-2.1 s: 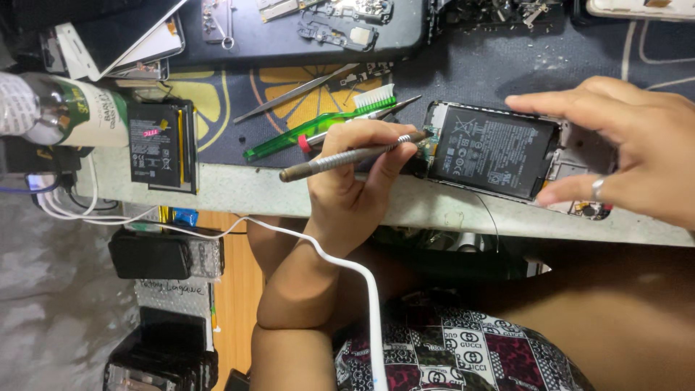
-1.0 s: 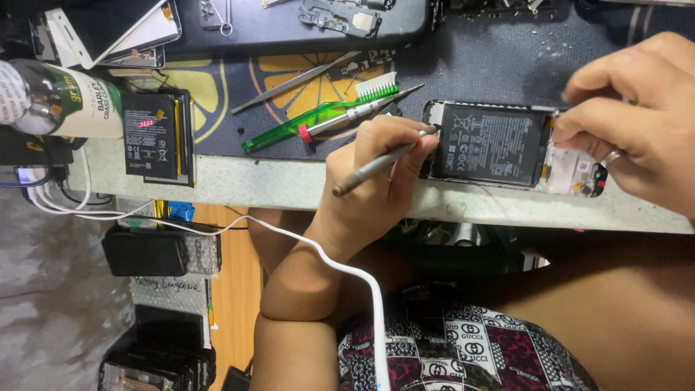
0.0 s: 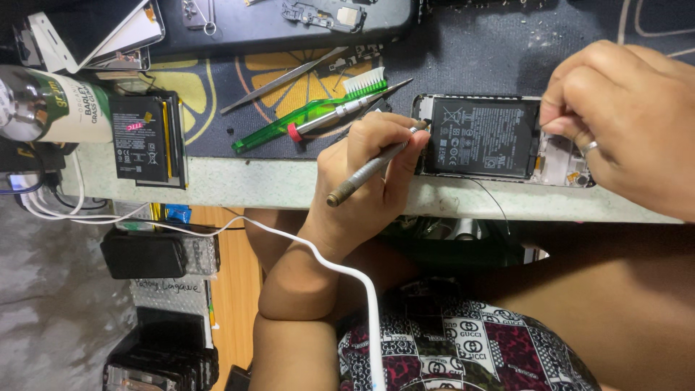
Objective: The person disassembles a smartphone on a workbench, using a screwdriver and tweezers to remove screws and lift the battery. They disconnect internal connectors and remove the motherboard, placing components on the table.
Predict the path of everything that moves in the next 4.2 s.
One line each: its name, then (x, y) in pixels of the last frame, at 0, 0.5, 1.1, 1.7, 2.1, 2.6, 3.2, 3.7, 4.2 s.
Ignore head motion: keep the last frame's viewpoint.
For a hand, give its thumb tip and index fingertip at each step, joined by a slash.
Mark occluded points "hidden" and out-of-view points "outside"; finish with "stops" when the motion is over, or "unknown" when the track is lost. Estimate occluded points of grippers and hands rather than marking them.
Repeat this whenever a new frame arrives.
opened smartphone chassis: (506, 140) (504, 141) (478, 135) (484, 132) (485, 134) (483, 133) (476, 131) (476, 130) (472, 125)
black phone battery: (482, 138) (483, 139) (461, 128) (468, 121) (471, 124) (470, 122) (464, 119) stops
metal craft knife: (377, 163) (381, 199) (454, 231) (483, 329) (476, 285) (488, 248) (471, 252) (467, 245) (461, 246)
left hand: (425, 137)/(399, 133) (431, 154)/(418, 148) (475, 232)/(469, 222) (506, 307)/(530, 289) (494, 250)/(502, 222) (498, 225)/(502, 210) (485, 221)/(485, 211) (479, 219)/(482, 214) (477, 211)/(481, 204)
right hand: (545, 125)/(558, 114) (545, 124)/(552, 112) (529, 125)/(538, 121) (535, 121)/(547, 118) (537, 126)/(546, 122) (537, 132)/(544, 126) (522, 166)/(481, 126) (530, 157)/(479, 120) (508, 167)/(482, 125)

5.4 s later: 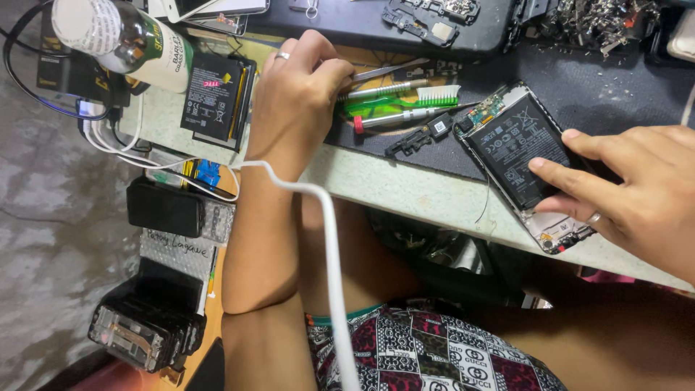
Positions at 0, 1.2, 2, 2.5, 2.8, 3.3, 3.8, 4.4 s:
flat metal pry spudger: (367, 75) (498, 321) (498, 284) (519, 284) (518, 278) (512, 267) (504, 259) (517, 255)
left hand: (347, 78)/(347, 73) (514, 281)/(531, 272) (508, 266)/(518, 252) (529, 259)/(527, 257) (538, 257)/(523, 255) (532, 246)/(535, 231) (520, 257)/(509, 252) (524, 263)/(519, 248)
right hand: (545, 212)/(537, 166) (556, 204)/(557, 162) (555, 202)/(560, 164) (549, 223)/(560, 164) (549, 221)/(550, 147) stops

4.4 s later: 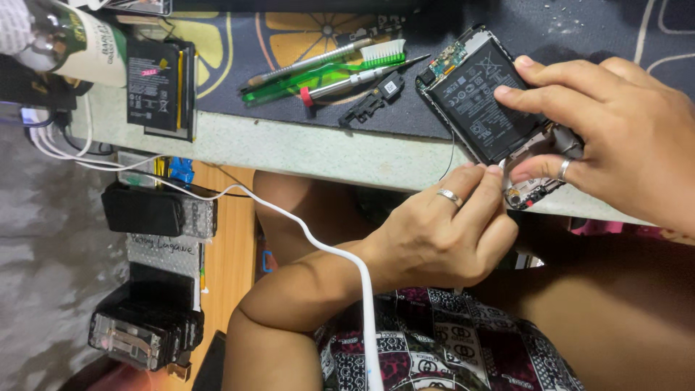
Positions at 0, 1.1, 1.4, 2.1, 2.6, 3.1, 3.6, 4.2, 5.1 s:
opened smartphone chassis: (495, 116) (495, 117) (498, 119) (503, 116) (500, 117) (502, 122) (497, 116) (519, 103) (521, 95)
black phone battery: (489, 102) (489, 104) (490, 106) (492, 104) (490, 105) (493, 111) (491, 105) (500, 95) (506, 91)
flat metal pry spudger: (480, 217) (473, 218) (475, 218) (454, 230) (458, 225) (462, 223) (455, 226) (404, 105) (414, 133)
left hand: (489, 225)/(482, 210) (483, 215)/(482, 201) (488, 220)/(482, 201) (455, 238)/(460, 224) (472, 225)/(472, 213) (480, 224)/(479, 200) (448, 240)/(455, 219) (421, 108)/(441, 76) (448, 134)/(433, 126)
right hand: (522, 172)/(507, 91) (522, 178)/(507, 96) (518, 175)/(510, 95) (522, 176)/(510, 96) (525, 160)/(511, 95) (532, 161)/(509, 95) (527, 156)/(505, 91) (505, 164)/(502, 90) (532, 130)/(511, 84)

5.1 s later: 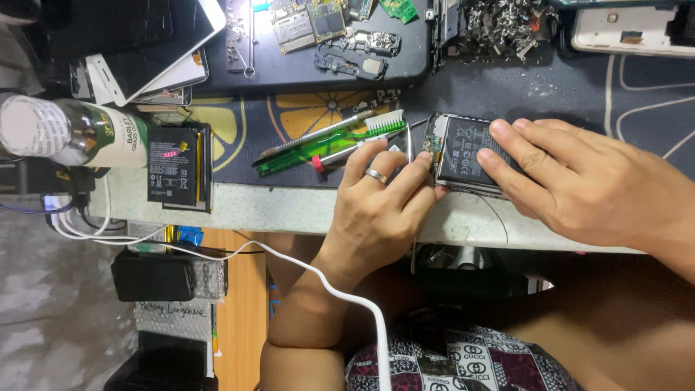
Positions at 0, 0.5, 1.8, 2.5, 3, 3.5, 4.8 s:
black phone battery: (486, 154) (482, 156) (480, 157) (482, 156) (474, 157) (474, 158) (539, 94)
flat metal pry spudger: (412, 195) (412, 199) (413, 202) (420, 203) (420, 203) (424, 211) (418, 203)
left hand: (441, 195)/(427, 188) (441, 196)/(428, 189) (431, 194)/(436, 183) (437, 200)/(441, 186) (435, 202)/(435, 191) (438, 206)/(439, 201) (440, 199)/(437, 176)
right hand: (514, 185)/(490, 150) (515, 182)/(490, 151) (520, 172)/(493, 133) (524, 178)/(491, 134) (505, 186)/(475, 131) (514, 170)/(481, 131) (561, 107)/(560, 57)

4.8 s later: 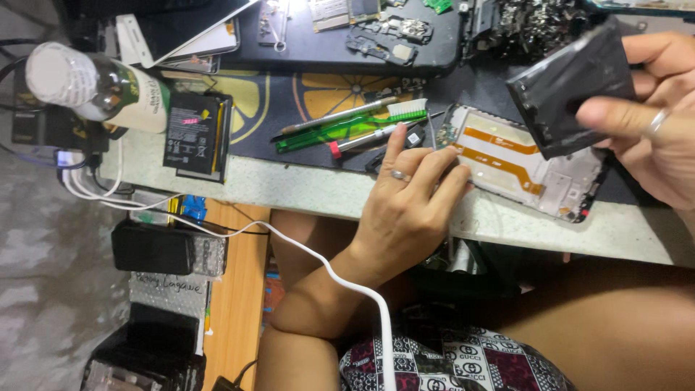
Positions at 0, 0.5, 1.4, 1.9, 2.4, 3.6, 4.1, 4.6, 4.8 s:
opened smartphone chassis: (523, 163) (526, 161) (526, 161) (526, 161) (506, 149) (505, 156) (531, 157) stops
black phone battery: (573, 90) (614, 116) (495, 183) (483, 267) (199, 338) (182, 131) stops
flat metal pry spudger: (440, 190) (356, 169) (329, 105) stops
left hand: (463, 187)/(464, 164) (333, 140)/(344, 120) (472, 211)/(467, 176) (488, 289)/(492, 252) (206, 354)/(204, 343) (428, 329)/(441, 307) (355, 132)/(369, 109) (383, 146)/(392, 133) (415, 156)/(426, 146)
right hand: (592, 105)/(596, 57) (616, 75)/(586, 81) (514, 180)/(504, 148) (513, 292)/(499, 253) (505, 183)/(497, 159) (460, 181)/(445, 155) (581, 130)/(581, 91) (594, 152)/(596, 127) (584, 150)/(569, 129)

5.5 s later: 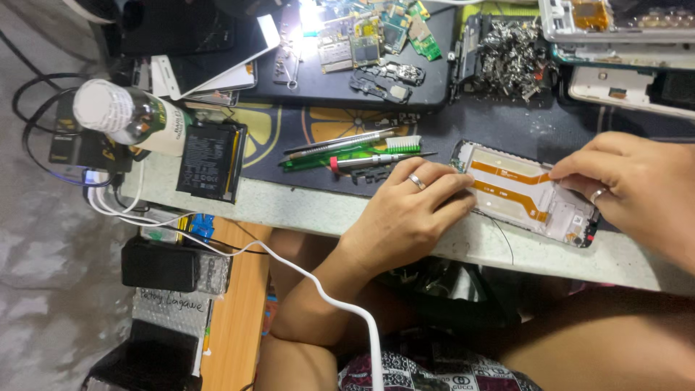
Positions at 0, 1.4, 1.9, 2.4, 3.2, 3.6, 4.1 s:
opened smartphone chassis: (526, 194) (516, 192) (513, 193) (511, 194) (514, 195) stops
left hand: (454, 216)/(467, 200) (463, 218)/(451, 209) (472, 229)/(464, 177) (463, 223)/(453, 172) (456, 220)/(440, 194) (452, 223)/(440, 195) (453, 221)/(436, 197)
right hand: (562, 180)/(554, 170) (561, 176)/(562, 165) (553, 219)/(552, 193) (556, 194)/(548, 172) (558, 190)/(542, 171) (548, 184)/(537, 166) (552, 172)/(545, 155)

